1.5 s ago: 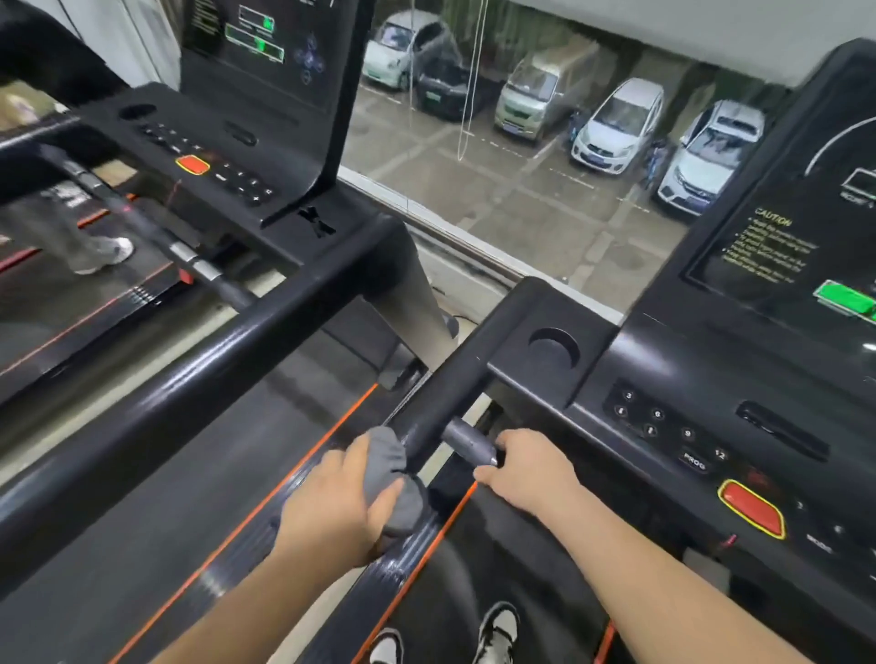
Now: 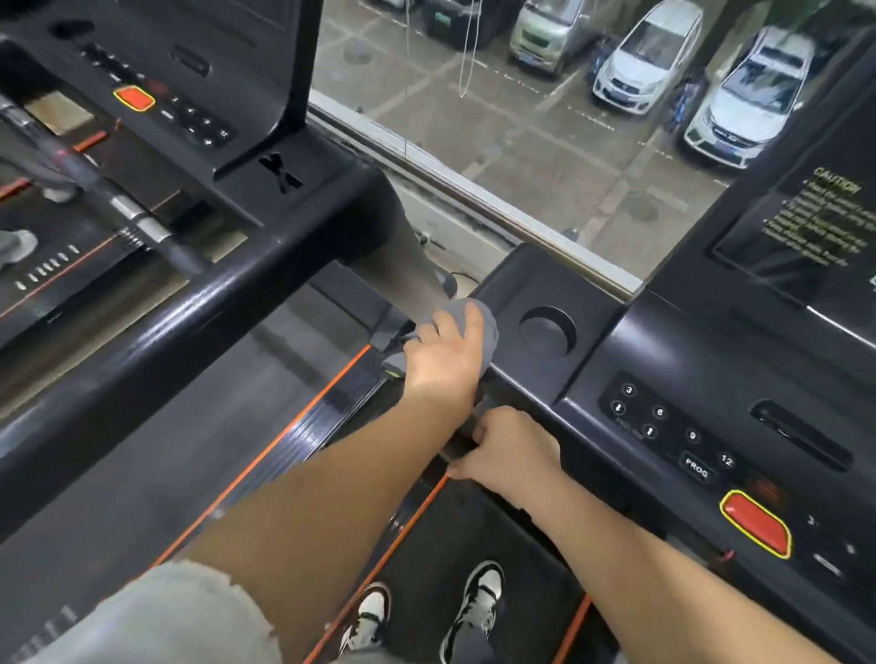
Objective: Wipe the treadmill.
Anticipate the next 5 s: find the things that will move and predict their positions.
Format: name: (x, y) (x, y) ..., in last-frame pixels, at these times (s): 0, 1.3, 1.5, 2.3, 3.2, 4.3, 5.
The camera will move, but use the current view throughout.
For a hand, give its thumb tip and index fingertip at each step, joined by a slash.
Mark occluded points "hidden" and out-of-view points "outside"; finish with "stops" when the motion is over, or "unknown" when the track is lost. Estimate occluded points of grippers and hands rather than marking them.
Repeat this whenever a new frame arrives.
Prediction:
gray and green cleaning cloth: (463, 334) (361, 448) (302, 512) outside outside outside (179, 627)
left hand: (452, 370)/(463, 305) (375, 433)/(351, 414) (307, 513)/(301, 485) outside/(115, 662) outside outside (155, 608)/(153, 594)
right hand: (448, 467)/(480, 456) (414, 447)/(422, 415) (364, 475)/(357, 420) (214, 629)/(210, 541) (200, 641)/(205, 560) (207, 637)/(206, 563) (211, 630)/(203, 566)

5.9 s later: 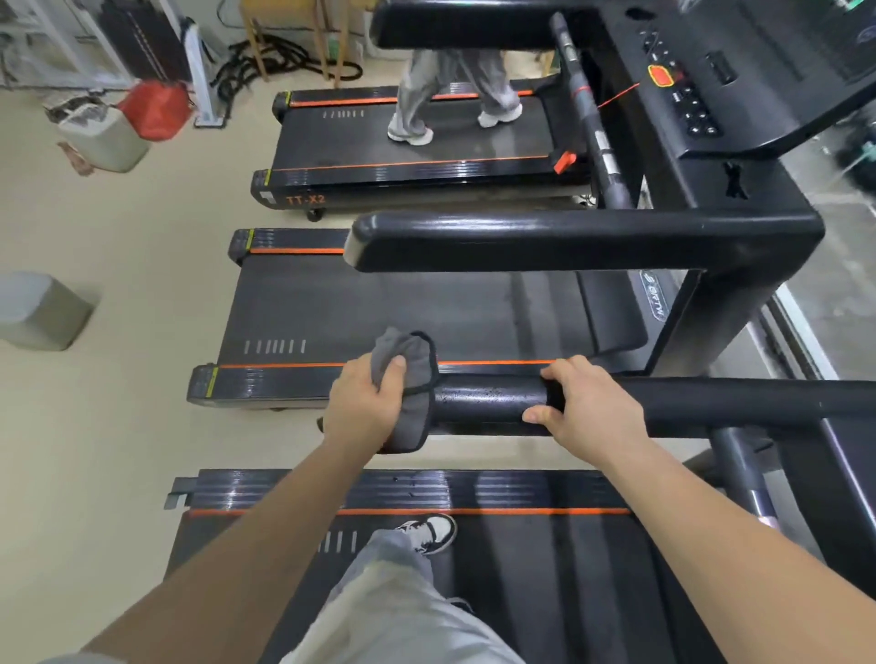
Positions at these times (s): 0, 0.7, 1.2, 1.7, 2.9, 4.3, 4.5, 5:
gray and green cleaning cloth: (405, 385) (623, 440) (615, 418) (744, 416) (777, 544) (813, 663) outside outside
left hand: (395, 357)/(392, 370) (644, 413)/(619, 402) (629, 439)/(612, 381) (746, 423)/(751, 388) (805, 614)/(800, 604) (790, 654)/(832, 650) outside outside
right hand: (523, 403)/(544, 369) (693, 498)/(689, 476) (756, 560)/(782, 558) (752, 547)/(778, 553) outside outside outside outside

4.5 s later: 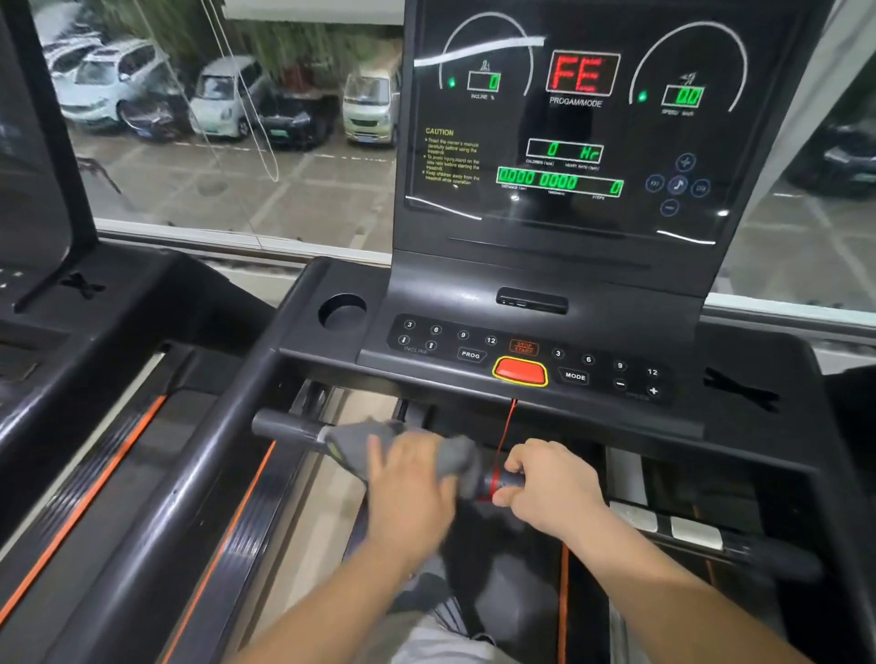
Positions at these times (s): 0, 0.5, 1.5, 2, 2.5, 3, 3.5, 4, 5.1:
gray and green cleaning cloth: (404, 452) (460, 463) (413, 456) (338, 432) (354, 427) (324, 439) (324, 425) (358, 459) (465, 488)
left hand: (441, 483)/(440, 452) (475, 443)/(460, 440) (424, 519)/(436, 473) (340, 415)/(332, 419) (359, 396)/(360, 401) (315, 472)/(329, 442) (326, 467)/(337, 440) (357, 410)/(354, 417) (482, 427)/(467, 436)
right hand: (494, 488)/(506, 469) (497, 487)/(510, 472) (497, 492)/(511, 477) (413, 469)/(431, 451) (408, 460)/(423, 440) (411, 462)/(428, 445) (409, 460)/(422, 450) (408, 460)/(422, 442) (528, 492)/(530, 461)

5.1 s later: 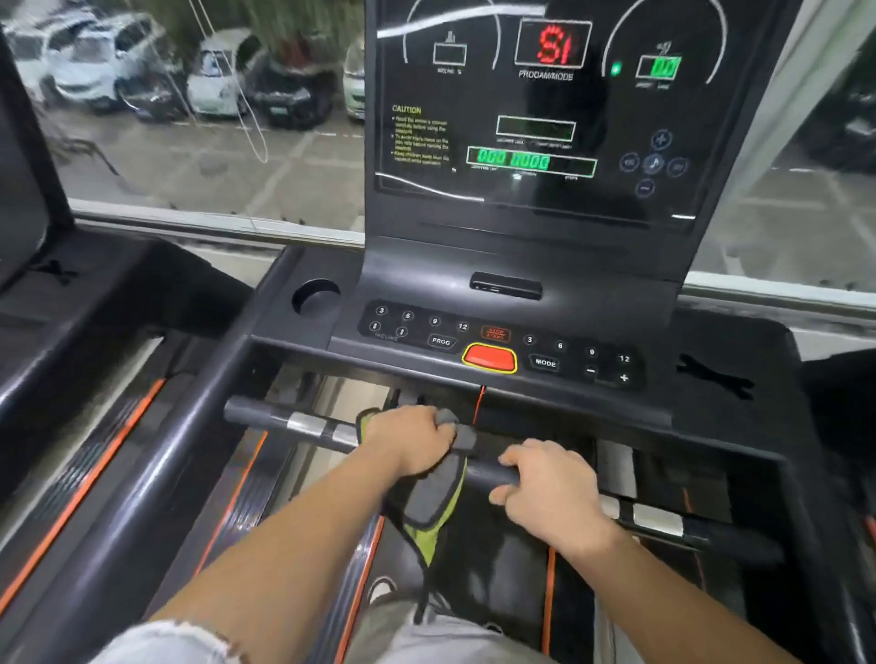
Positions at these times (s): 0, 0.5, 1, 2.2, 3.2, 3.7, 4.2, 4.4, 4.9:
gray and green cleaning cloth: (431, 476) (410, 550) (443, 475) (560, 480) (559, 476) (558, 494) (555, 491) (614, 520) (614, 511)
left hand: (449, 416)/(436, 424) (372, 514)/(384, 520) (431, 446)/(399, 469) (560, 457)/(541, 443) (560, 442)/(536, 440) (564, 516)/(531, 467) (546, 550)/(545, 484) (628, 500)/(602, 471) (588, 554)/(593, 496)
right hand: (491, 482)/(496, 450) (533, 490)/(546, 479) (532, 490)/(547, 477) (594, 505)/(608, 491) (592, 505)/(608, 496) (610, 521)/(603, 487) (668, 534)/(667, 531) (672, 529)/(672, 525) (673, 541)/(666, 529)

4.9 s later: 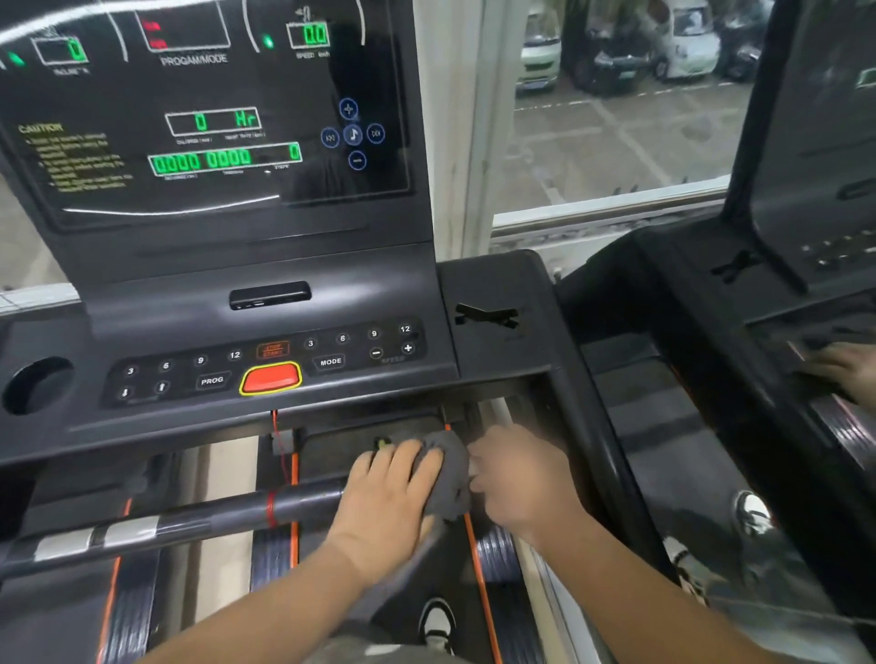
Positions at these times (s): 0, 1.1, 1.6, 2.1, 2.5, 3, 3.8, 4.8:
gray and green cleaning cloth: (438, 471) (401, 472) (421, 476) (424, 486) (359, 483) (378, 484) (358, 471) (357, 487)
left hand: (424, 523)/(419, 466) (383, 553)/(394, 484) (403, 494)/(392, 456) (401, 440)/(387, 447) (326, 529)/(338, 480) (368, 482)/(348, 456) (352, 528)/(345, 470) (354, 544)/(349, 485)
right hand: (483, 477)/(477, 469) (479, 468)/(468, 443) (480, 468)/(468, 446) (480, 468)/(469, 448) (419, 493)/(425, 460) (418, 479)/(424, 467) (417, 476)/(419, 457) (421, 477)/(423, 460)

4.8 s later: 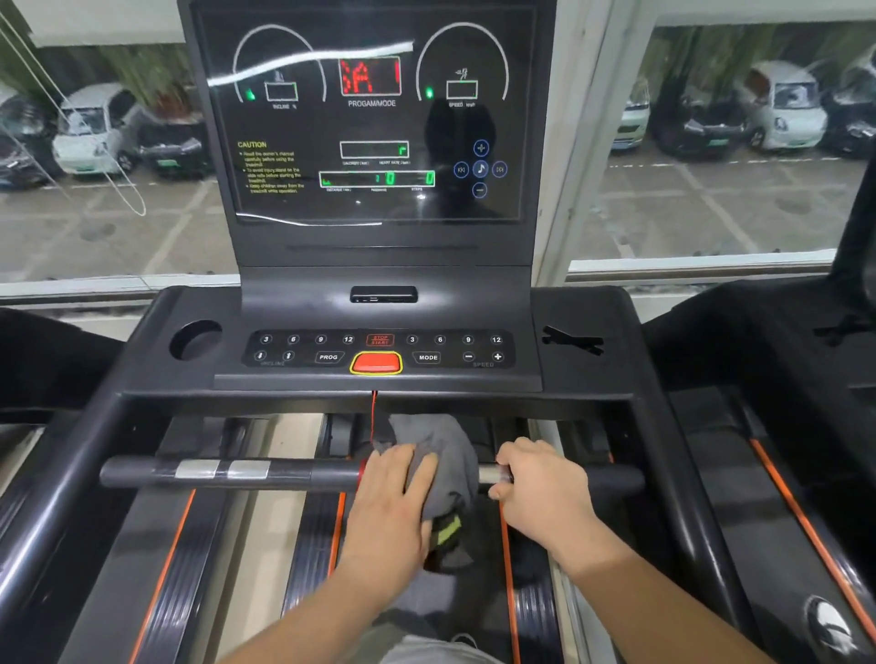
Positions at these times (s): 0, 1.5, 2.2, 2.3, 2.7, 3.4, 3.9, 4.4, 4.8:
gray and green cleaning cloth: (435, 472) (540, 477) (573, 491) (552, 509) (518, 480) (445, 478) (446, 473) (588, 478) (615, 483)
left hand: (427, 523)/(428, 469) (534, 520)/(527, 461) (573, 474)/(560, 454) (568, 444)/(563, 459) (507, 500)/(504, 466) (421, 498)/(437, 458) (437, 524)/(442, 460) (588, 510)/(596, 453) (616, 497)/(615, 436)
right hand: (495, 475)/(498, 460) (603, 478)/(586, 460) (610, 480)/(595, 469) (609, 482)/(595, 470) (605, 476)/(587, 454) (548, 483)/(559, 448) (504, 486)/(513, 458) (680, 455)/(677, 467) (672, 462)/(689, 470)

